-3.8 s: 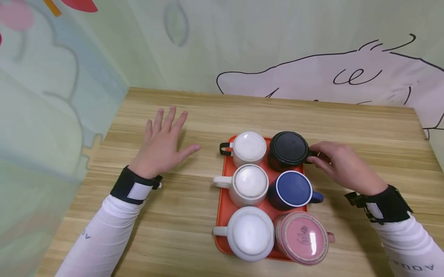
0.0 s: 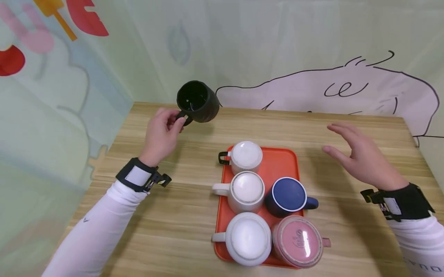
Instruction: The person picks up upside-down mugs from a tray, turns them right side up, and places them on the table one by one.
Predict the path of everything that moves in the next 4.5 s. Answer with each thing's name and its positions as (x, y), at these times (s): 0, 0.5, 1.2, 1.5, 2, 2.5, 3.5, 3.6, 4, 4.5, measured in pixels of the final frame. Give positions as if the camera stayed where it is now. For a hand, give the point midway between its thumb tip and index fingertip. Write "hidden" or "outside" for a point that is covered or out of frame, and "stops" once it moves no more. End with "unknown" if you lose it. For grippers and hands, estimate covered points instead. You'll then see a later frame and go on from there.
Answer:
black mug: (198, 102) (190, 115) (186, 122) stops
left hand: (177, 118) (168, 127) (165, 131) (165, 133) (166, 133) (163, 130) (189, 155) (189, 158) (191, 166) (192, 169)
right hand: (315, 138) (323, 145) (323, 150) (322, 152) (321, 157) (317, 167) (305, 190) (303, 192) (298, 203) (296, 201)

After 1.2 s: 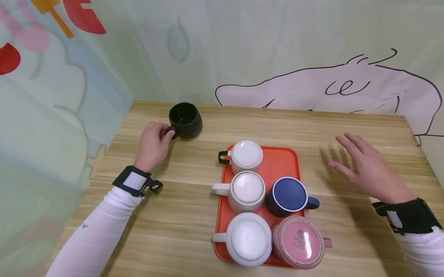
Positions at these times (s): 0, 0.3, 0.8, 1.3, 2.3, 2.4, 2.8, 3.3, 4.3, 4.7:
blue mug: (288, 197) (288, 197) (288, 197) (288, 197) (288, 197) (288, 197) (288, 197) (287, 196) (298, 176) (299, 160)
left hand: (164, 130) (165, 132) (165, 132) (162, 129) (189, 154) (189, 158) (191, 166) (192, 169) (199, 161) (204, 154)
right hand: (323, 150) (323, 152) (322, 156) (318, 167) (306, 190) (304, 192) (299, 203) (297, 201) (312, 183) (315, 170)

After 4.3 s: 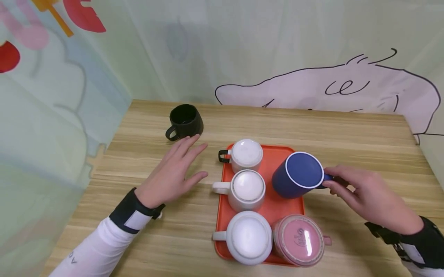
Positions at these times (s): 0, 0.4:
blue mug: (298, 175) (299, 159)
right hand: (312, 182) (314, 169)

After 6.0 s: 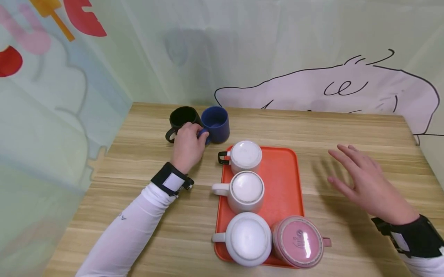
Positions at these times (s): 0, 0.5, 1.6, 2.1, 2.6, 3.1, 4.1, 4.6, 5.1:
pink patterned mug: (298, 242) (298, 242) (298, 242) (298, 242) (298, 242) (298, 242) (298, 239) (304, 224) (314, 187)
left hand: (198, 133) (198, 133) (197, 132) (193, 133) (192, 143) (190, 165) (189, 177) (193, 176) (202, 168)
right hand: (318, 165) (318, 168) (316, 173) (320, 186) (321, 215) (314, 238) (307, 245) (316, 227) (325, 193)

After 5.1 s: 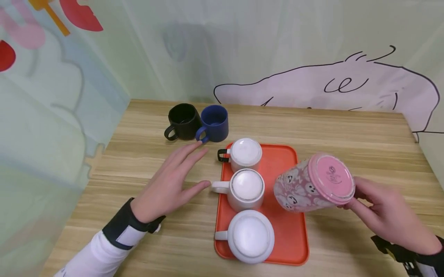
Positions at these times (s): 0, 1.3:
pink patterned mug: (314, 185) (293, 92)
left hand: (201, 166) (254, 129)
right hand: (325, 191) (281, 123)

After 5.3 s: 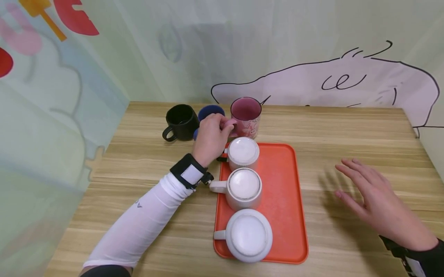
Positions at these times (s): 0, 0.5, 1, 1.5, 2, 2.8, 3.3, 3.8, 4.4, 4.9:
white ribbed mug with black handle: (243, 153) (243, 153) (243, 153) (243, 153) (243, 153) (244, 150) (248, 145) (253, 135) (266, 120) (274, 111)
left hand: (224, 125) (219, 124) (215, 134) (217, 150) (219, 152) (219, 151) (221, 147) (223, 140) (233, 132) (240, 129)
right hand: (324, 181) (322, 181) (320, 180) (317, 179) (316, 179) (311, 178) (305, 174) (297, 164) (275, 147) (260, 141)

